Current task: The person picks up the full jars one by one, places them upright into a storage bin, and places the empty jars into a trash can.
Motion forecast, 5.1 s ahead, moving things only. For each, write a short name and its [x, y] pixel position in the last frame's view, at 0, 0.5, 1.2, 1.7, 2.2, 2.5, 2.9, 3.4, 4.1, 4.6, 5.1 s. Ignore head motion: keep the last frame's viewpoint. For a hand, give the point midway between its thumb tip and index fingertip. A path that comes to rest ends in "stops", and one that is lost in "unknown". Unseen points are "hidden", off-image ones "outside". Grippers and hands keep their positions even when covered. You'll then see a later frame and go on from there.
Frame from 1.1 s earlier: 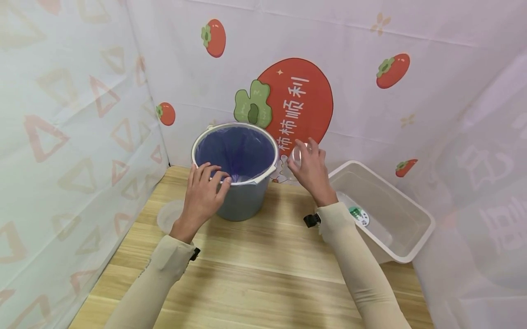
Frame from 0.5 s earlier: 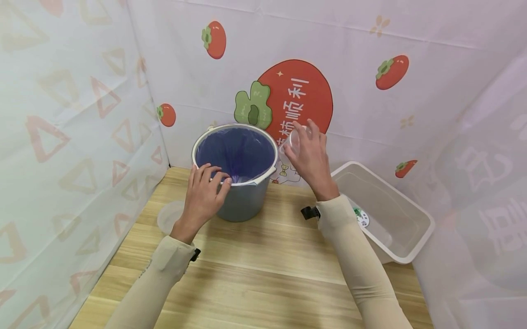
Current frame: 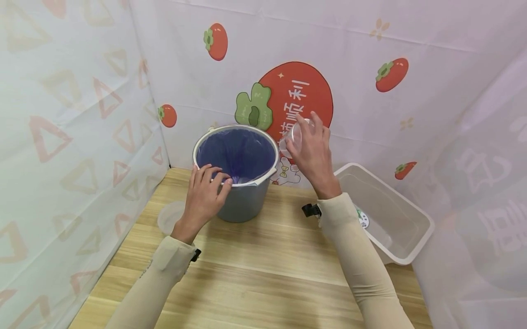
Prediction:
small clear plastic jar: [297, 135] [285, 133] [263, 144] [256, 147] [246, 161] hidden hidden hidden hidden hidden hidden
left hand: [228, 181] [229, 181] [228, 181] [227, 179] [212, 181] [200, 187] [196, 195] [199, 201] [198, 211] [196, 217] [196, 218]
right hand: [293, 127] [281, 121] [256, 135] [247, 140] [240, 152] [238, 157] [239, 161] [242, 167] [244, 170] stops

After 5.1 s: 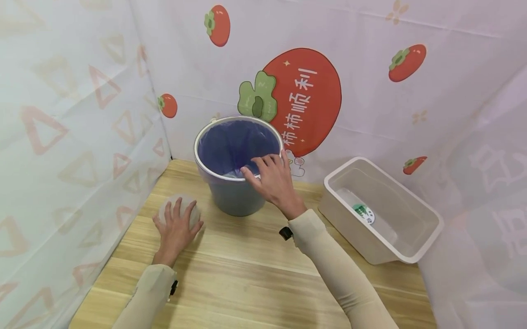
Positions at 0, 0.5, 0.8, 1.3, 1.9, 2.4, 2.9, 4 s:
wide round translucent plastic container: [179, 212] [178, 210] [179, 209] [178, 204] [172, 193] [170, 181] [177, 160] [225, 145]
left hand: [197, 213] [195, 211] [194, 210] [190, 202] [180, 188] [176, 174] [182, 154] [225, 144]

